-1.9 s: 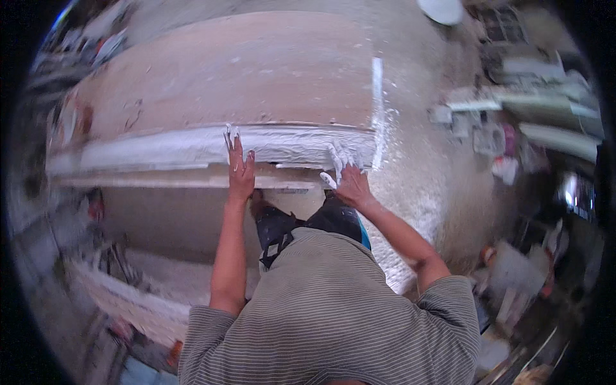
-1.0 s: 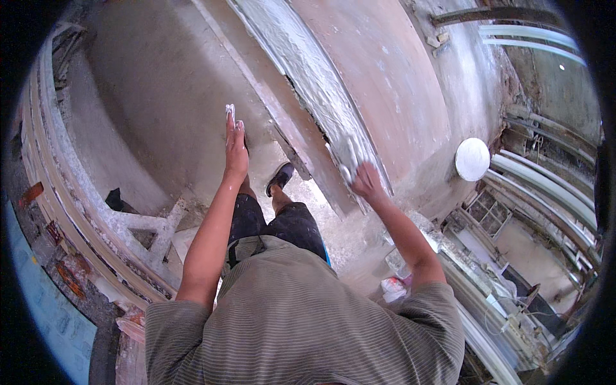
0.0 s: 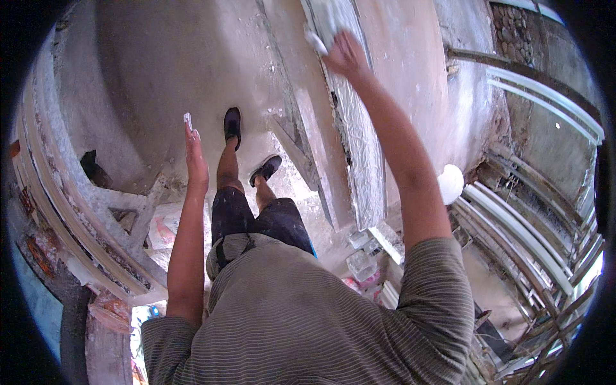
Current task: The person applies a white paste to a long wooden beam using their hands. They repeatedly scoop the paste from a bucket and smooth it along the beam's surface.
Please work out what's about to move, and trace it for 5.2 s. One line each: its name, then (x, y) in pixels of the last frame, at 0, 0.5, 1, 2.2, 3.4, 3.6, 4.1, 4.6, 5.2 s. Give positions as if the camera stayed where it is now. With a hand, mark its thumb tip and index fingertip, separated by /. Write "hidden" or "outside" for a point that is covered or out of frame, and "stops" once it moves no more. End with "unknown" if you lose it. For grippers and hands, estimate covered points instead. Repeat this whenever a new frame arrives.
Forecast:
left hand: (195, 133)/(187, 119) (226, 144)/(219, 126) (348, 186)/(347, 161) (372, 239)/(387, 233) (359, 99)/(358, 77) (346, 49)/(347, 29) (174, 25)/(169, 23) (233, 5)/outside outside
right hand: (320, 52)/(330, 42) (339, 163)/(351, 157) (355, 232)/(362, 225) (379, 236)/(378, 231) (348, 150)/(349, 147) (331, 89)/(333, 85) (344, 192)/(351, 187) (334, 102)/(337, 103) (338, 129)/(336, 140)

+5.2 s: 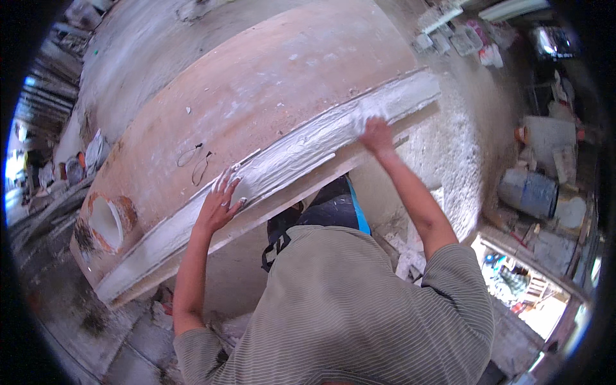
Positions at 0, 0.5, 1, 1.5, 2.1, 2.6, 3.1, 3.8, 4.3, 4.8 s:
left hand: (241, 201)/(236, 179) (297, 176)/(298, 152) (363, 140)/(369, 121) (243, 202)/(243, 181) (348, 139)/(345, 117) (411, 116)/(419, 101) (271, 215)/(246, 209) (249, 318)/(248, 316) (143, 295)/(138, 292) (102, 289)/(104, 290)
right hand: (358, 127)/(367, 126) (361, 125)/(367, 116) (374, 109)/(385, 110) (287, 154)/(298, 151) (361, 104)/(381, 94) (420, 102)/(417, 98) (323, 152)/(321, 146) (181, 228)/(174, 218) (139, 263)/(136, 257) (119, 279)/(116, 274)

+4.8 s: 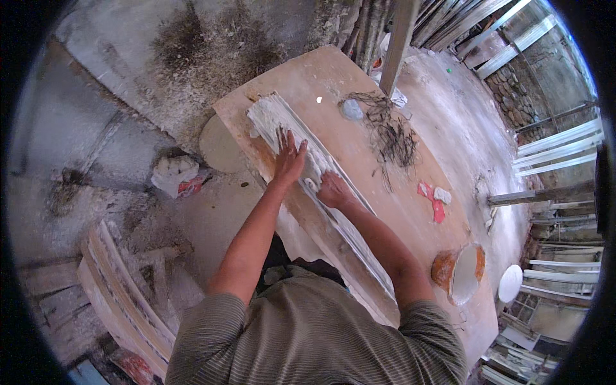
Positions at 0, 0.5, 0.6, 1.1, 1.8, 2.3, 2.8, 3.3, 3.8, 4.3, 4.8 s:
left hand: (305, 143)/(287, 130) (245, 109)/(237, 106) (246, 112)/(239, 109) (294, 162)/(278, 148) (257, 101)/(254, 101) (249, 99)/(248, 99) (248, 92)/(244, 73) (263, 138)/(281, 134) (269, 144)/(289, 140) (269, 140)/(292, 139) (314, 213)/(334, 216)
right hand: (319, 188)/(324, 179) (258, 121)/(262, 118) (263, 134)/(265, 129) (367, 271)/(369, 269) (296, 178)/(299, 174) (291, 179)/(303, 182) (273, 150)/(277, 147) (280, 169)/(284, 170) (306, 189)/(321, 185) (296, 148)/(301, 161) (373, 261)/(370, 265)

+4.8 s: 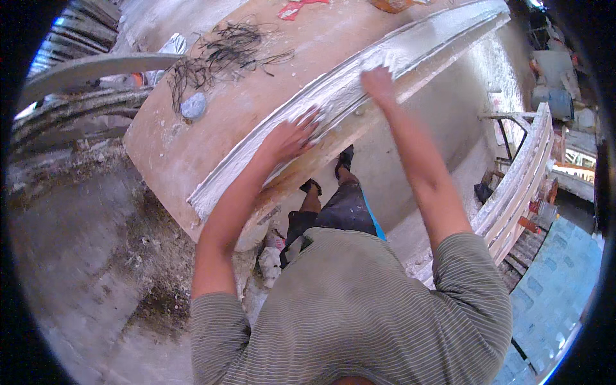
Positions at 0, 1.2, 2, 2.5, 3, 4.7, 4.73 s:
left hand: (314, 144)/(315, 121) (410, 57)/(409, 45) (452, 39)/(450, 34) (472, 21)/(466, 15) (475, 23)/(472, 20) (497, 8)/(492, 2) (497, 8)/(491, 2)
right hand: (365, 74)/(369, 77) (431, 45)/(433, 44) (447, 3)/(453, 5) (470, 14)/(468, 15) (466, 4)/(467, 7) outside outside

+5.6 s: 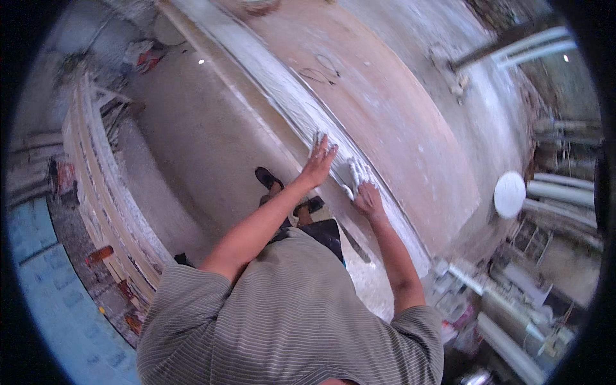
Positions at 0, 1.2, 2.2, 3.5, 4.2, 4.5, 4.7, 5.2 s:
left hand: (335, 150)/(324, 134) (268, 46)/(259, 42) outside (108, 147)/(112, 144) (151, 278)/(155, 276) (193, 310)/(197, 305) (216, 326)/(219, 320) (219, 336)/(223, 331)
right hand: (356, 195)/(359, 192) (279, 79)/(282, 71) (218, 9)/(222, 5) (126, 90)/(128, 88) (114, 268)/(117, 270) (166, 332)/(168, 333) (191, 351)/(189, 351) (189, 351)/(186, 350)

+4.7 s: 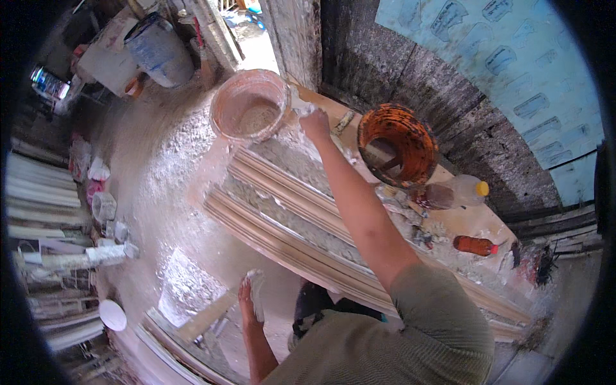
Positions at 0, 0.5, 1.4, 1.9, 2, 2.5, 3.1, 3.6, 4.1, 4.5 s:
flat plaster-coated scraper: (301, 104) (295, 113) outside outside outside outside outside outside outside outside
left hand: (246, 284)/(251, 277) (239, 258)/(242, 252) outside outside outside outside outside outside outside outside
right hand: (297, 123)/(304, 116) (301, 124)/(308, 118) outside/(299, 384) outside outside outside outside outside outside outside

